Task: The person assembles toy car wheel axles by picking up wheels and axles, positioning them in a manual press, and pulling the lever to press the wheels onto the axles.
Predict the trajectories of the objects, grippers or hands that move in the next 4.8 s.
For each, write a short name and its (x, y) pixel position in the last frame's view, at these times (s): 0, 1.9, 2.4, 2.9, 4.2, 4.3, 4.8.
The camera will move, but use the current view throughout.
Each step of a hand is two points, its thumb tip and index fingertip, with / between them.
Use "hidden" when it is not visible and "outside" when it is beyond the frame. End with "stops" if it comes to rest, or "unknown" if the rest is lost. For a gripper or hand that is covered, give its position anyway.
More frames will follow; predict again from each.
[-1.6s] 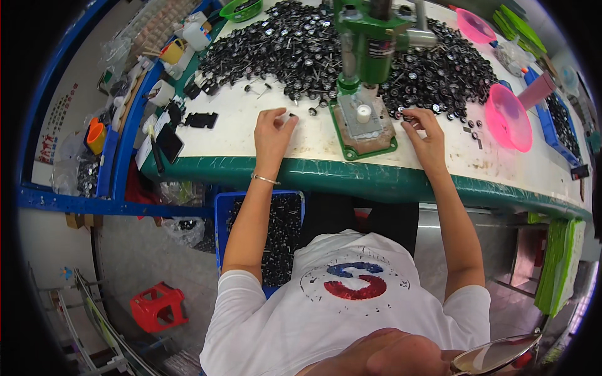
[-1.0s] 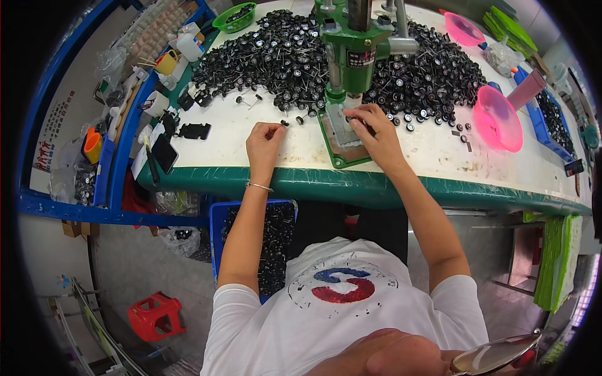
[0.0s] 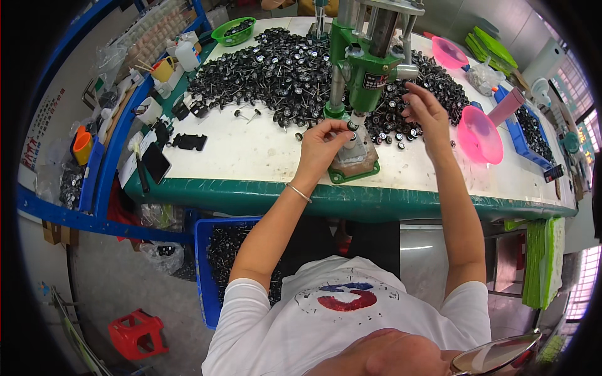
metal press lever with red knob: (408, 33) (420, 57) (434, 53) (408, 36) (405, 46) stops
metal axle with black wheel: (352, 126) (346, 135) (347, 132) (283, 136) (303, 139) stops
left hand: (351, 135)/(348, 129) (345, 137)/(344, 130) (349, 136)/(345, 121) (298, 130)/(294, 125) (327, 135)/(327, 123) (327, 133)/(328, 123) (327, 135)/(329, 132)
right hand: (413, 97)/(407, 86) (469, 3)/(468, 31) (484, 32)/(470, 47) (422, 14)/(406, 18) (353, 145)/(352, 137) (353, 142)/(351, 136) (353, 129)/(349, 126)

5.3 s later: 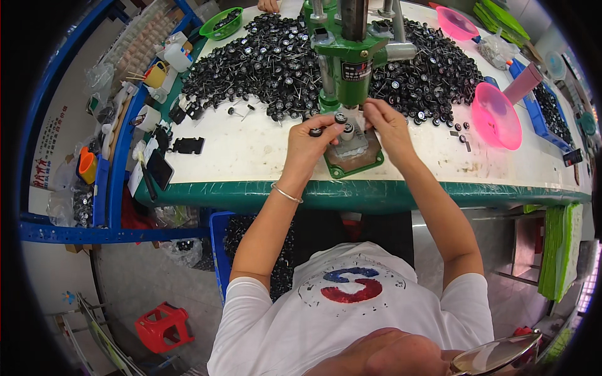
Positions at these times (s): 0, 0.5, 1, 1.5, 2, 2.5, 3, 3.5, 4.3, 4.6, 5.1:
metal press lever with red knob: (398, 19) (393, 20) (401, 24) (411, 28) (424, 30) (419, 15) (396, 20) stops
metal axle with black wheel: (315, 132) (320, 125) (321, 127) (322, 128) (321, 130) (329, 128) (274, 135) (281, 115) (264, 125) (259, 134) (284, 182)
metal axle with black wheel: (340, 118) (344, 120) (345, 122) (346, 123) (345, 125) (348, 120) (284, 142) hidden hidden hidden hidden
metal axle with black wheel: hidden hidden hidden hidden hidden hidden hidden hidden (313, 175) (313, 175) (292, 174)
black toy wheel: hidden hidden hidden hidden hidden hidden hidden (401, 120) (349, 127) stops
left hand: (339, 127)/(340, 123) (346, 122)/(346, 118) (348, 124)/(347, 116) (348, 124)/(350, 120) (346, 128)/(344, 123) (352, 124)/(350, 109) (272, 120)/(270, 114) (291, 115)/(287, 111) (276, 124)/(272, 122) (274, 132)/(269, 127) (301, 180)/(289, 177)
right hand: (367, 108)/(358, 104) outside outside outside outside/(467, 20) outside (430, 26)/(417, 27) (402, 126)/(400, 118) (354, 120)/(351, 121) (349, 123)/(346, 120) (380, 129)/(370, 126)

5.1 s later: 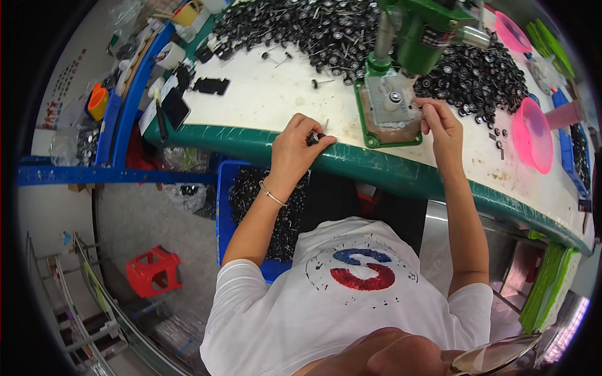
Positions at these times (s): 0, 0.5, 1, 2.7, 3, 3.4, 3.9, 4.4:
metal press lever with red knob: (480, 11) (480, 11) (480, 11) (502, 7) outside (476, 6) stops
metal axle with black wheel: (311, 139) (332, 96) (364, 89) (369, 88) (315, 76) (295, 79) (315, 80) (293, 79)
metal axle with black wheel: (323, 133) (365, 100) (393, 90) (381, 83) (326, 74) (301, 79) (324, 77) (309, 78)
black toy wheel: (395, 97) (395, 97) (395, 97) (393, 99) (324, 109) hidden hidden hidden
black toy wheel: hidden hidden hidden hidden hidden (435, 108) (443, 111) (394, 95)
left hand: (330, 140)/(318, 135) (365, 107)/(374, 95) (395, 100)/(391, 97) (394, 96)/(393, 82) (342, 76)/(333, 72) (315, 82)/(313, 79) (330, 86)/(318, 87) (326, 86)/(326, 82)
right hand: (426, 108)/(416, 103) (446, 111)/(437, 107) (486, 58)/(473, 52) unknown

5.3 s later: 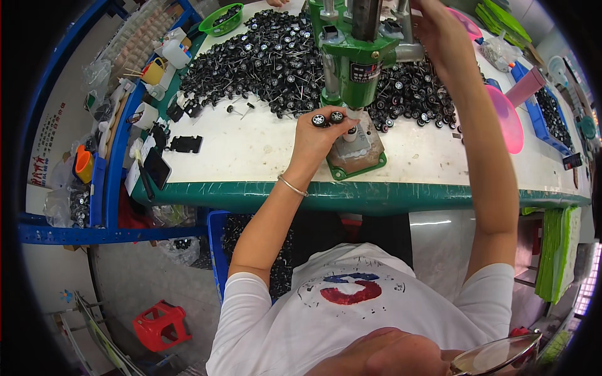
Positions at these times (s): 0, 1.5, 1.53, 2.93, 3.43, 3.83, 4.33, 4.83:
metal press lever with red knob: (407, 19) (414, 1) outside (410, 14) (410, 14) (410, 14) (410, 14) (411, 19)
metal axle with black wheel: (319, 120) (318, 120) (310, 120) (278, 104) (253, 115) (303, 133) (322, 126) (319, 126)
metal axle with black wheel: (336, 117) (331, 112) (324, 111) hidden (261, 109) (314, 128) (334, 121) (329, 122)
metal axle with black wheel: (352, 119) (344, 106) (335, 107) hidden (267, 105) (324, 123) (343, 116) (339, 118)
metal axle with black wheel: hidden hidden hidden hidden (279, 101) (339, 119) (354, 118) (351, 121)
black toy wheel: (352, 131) (348, 126) (340, 126) hidden hidden hidden hidden hidden
black toy wheel: hidden hidden hidden (396, 122) (350, 128) stops
left hand: (355, 123)/(352, 117) (346, 117)/(343, 113) (342, 115)/(339, 111) (293, 108)/(284, 110) (277, 104)/(274, 101) (339, 127)/(334, 124) (357, 124)/(354, 118) (352, 125)/(348, 117)
right hand: outside outside outside (398, 129)/(398, 118) (352, 136)/(349, 124) (364, 130)/(362, 108) outside outside

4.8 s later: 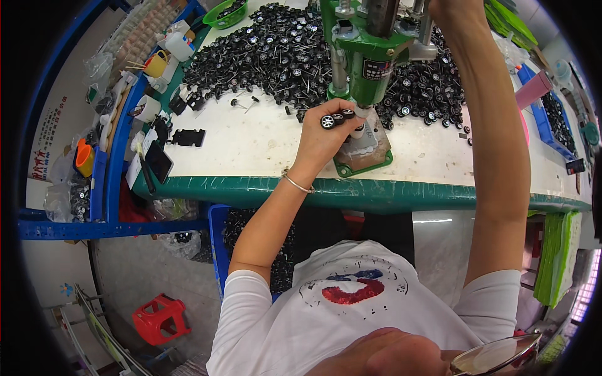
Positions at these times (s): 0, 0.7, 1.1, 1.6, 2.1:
metal press lever with red knob: (427, 17) (442, 20) (453, 27) (503, 28) outside
metal axle with black wheel: (348, 114) (349, 115) (344, 116) (348, 116) (336, 106)
metal axle with black wheel: (360, 118) (363, 117) (359, 119) (360, 124) (346, 108)
left hand: (361, 122)/(356, 113) (364, 123)/(358, 115) (358, 125)/(354, 116) (363, 124)/(360, 117) (345, 106)/(347, 105)

